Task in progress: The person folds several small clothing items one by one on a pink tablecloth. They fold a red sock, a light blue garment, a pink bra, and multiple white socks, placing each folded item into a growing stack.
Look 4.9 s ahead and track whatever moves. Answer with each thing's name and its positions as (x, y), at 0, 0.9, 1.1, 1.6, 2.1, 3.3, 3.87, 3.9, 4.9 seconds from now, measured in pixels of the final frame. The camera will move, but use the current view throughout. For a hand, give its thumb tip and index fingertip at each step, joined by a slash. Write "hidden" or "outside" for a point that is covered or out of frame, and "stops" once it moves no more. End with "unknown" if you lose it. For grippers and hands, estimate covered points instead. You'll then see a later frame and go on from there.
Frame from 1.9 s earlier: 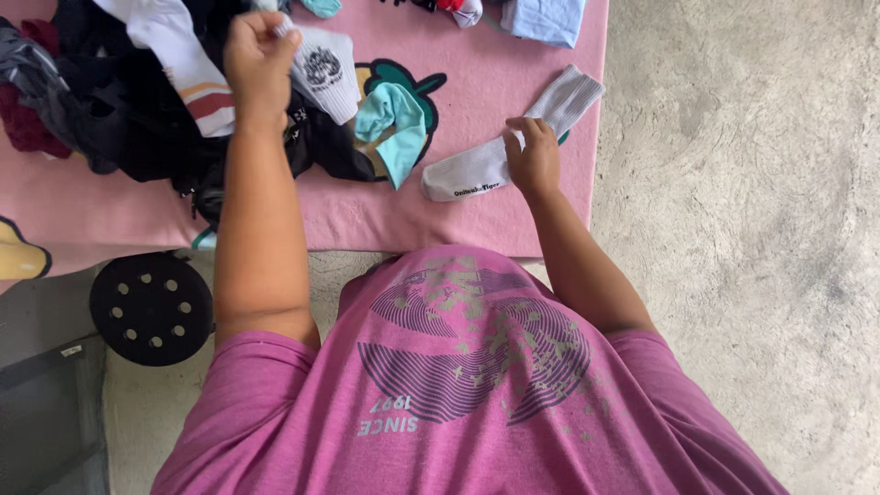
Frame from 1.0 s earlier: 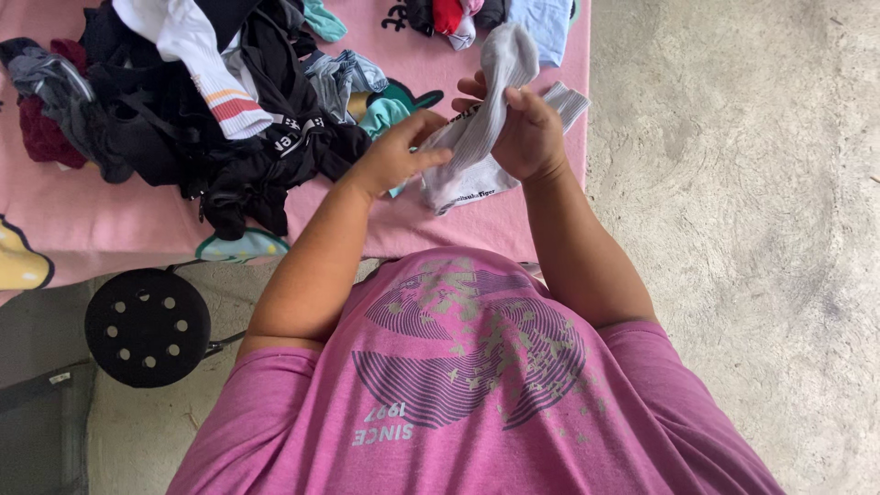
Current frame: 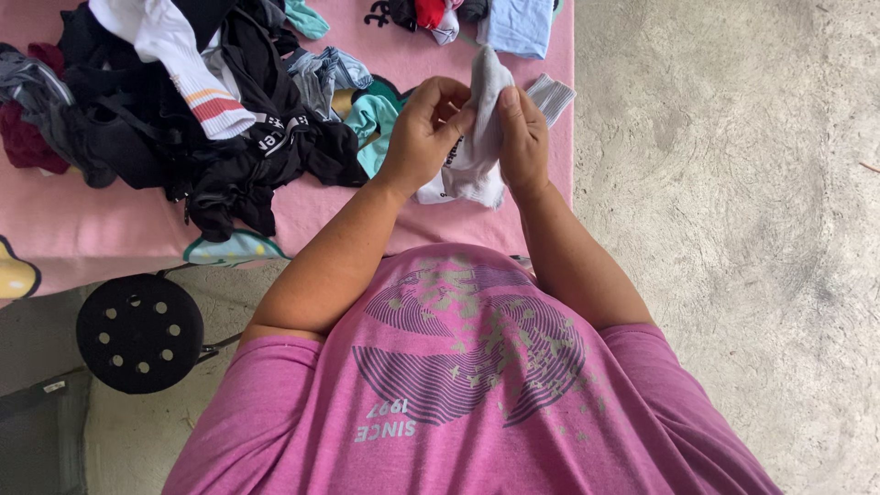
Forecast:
white sock with black logo and lettering: (483, 124) (453, 89) (450, 78) (519, 98) (470, 134) (493, 155) (486, 163) (486, 163) (486, 148)
left hand: (474, 108)/(466, 100) (435, 58)/(443, 39) (434, 52)/(438, 37) (478, 164)/(473, 111) (397, 139)/(399, 126) (429, 182)/(428, 178) (426, 191)/(417, 186) (425, 191)/(415, 185) (414, 179)/(399, 162)
right hand: (509, 96)/(483, 95) (508, 80)/(502, 85) (488, 132)/(493, 122) (532, 107)/(528, 90) (536, 113)/(539, 99) (537, 121)/(548, 107) (538, 132)/(555, 107) (537, 133)/(554, 108) (452, 197)/(456, 164)

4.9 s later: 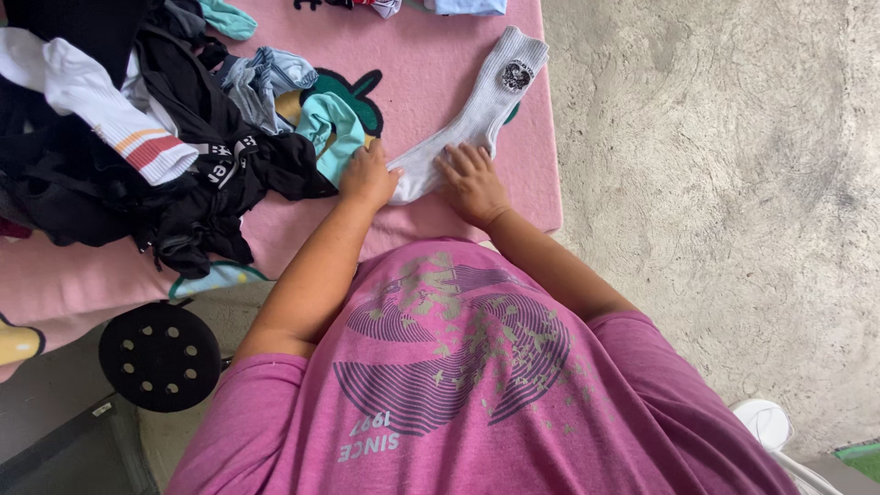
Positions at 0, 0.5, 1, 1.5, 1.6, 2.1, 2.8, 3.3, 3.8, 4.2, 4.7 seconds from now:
white sock with black logo and lettering: (472, 124) (472, 120) (474, 118) (463, 122) (465, 120) (465, 121) (466, 112) (461, 105) (466, 107) (461, 110) (461, 135)
left hand: (399, 171)/(380, 155) (412, 161)/(412, 148) (415, 177)/(431, 171) (428, 167)/(425, 156) (433, 166)/(427, 149) (422, 155)/(421, 140) (434, 151)/(436, 129) (441, 131)/(429, 111) (452, 133)/(450, 115) (445, 147)/(445, 124) (416, 189)/(442, 162)
right hand: (442, 186)/(439, 150) (423, 211)/(427, 164) (424, 197)/(427, 165) (419, 196)/(428, 164) (421, 200)/(426, 170) (432, 190)/(428, 177) (447, 162)/(456, 151) (447, 169)/(449, 139) (463, 142)/(475, 130) (476, 131)/(483, 126) (483, 115)/(496, 122)

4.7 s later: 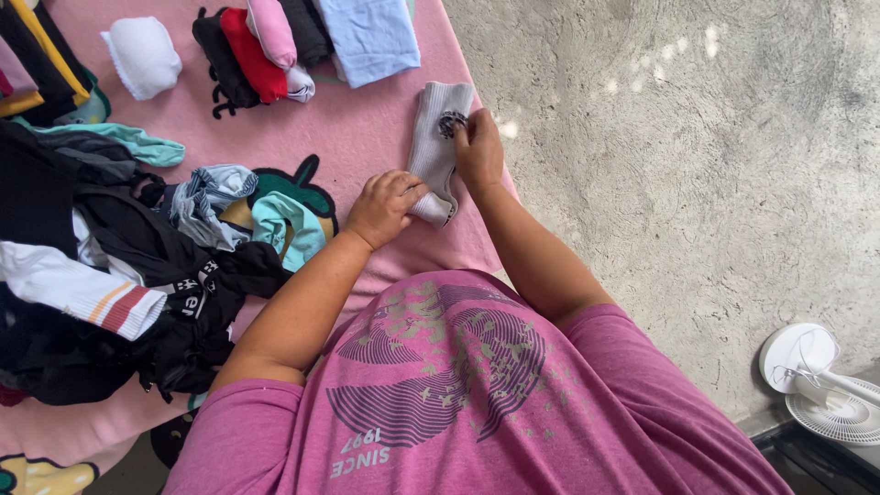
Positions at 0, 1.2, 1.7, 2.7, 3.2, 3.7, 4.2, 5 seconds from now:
white sock with black logo and lettering: (437, 154) (443, 122) (406, 161) (274, 291) (332, 266) (341, 220) (360, 209) (384, 162)
left hand: (410, 220)/(427, 189) (449, 109)/(437, 91) (413, 201)/(387, 143) (308, 305)/(243, 283) (345, 286)/(314, 235) (319, 220)/(319, 166) (336, 171)/(358, 163) (378, 165)/(366, 164)
right hand: (455, 126)/(469, 128) (445, 167)/(446, 137) (415, 184)/(423, 133) (308, 307)/(263, 273) (351, 300)/(316, 243) (347, 252)/(343, 191) (354, 231)/(343, 185) (388, 176)/(390, 134)

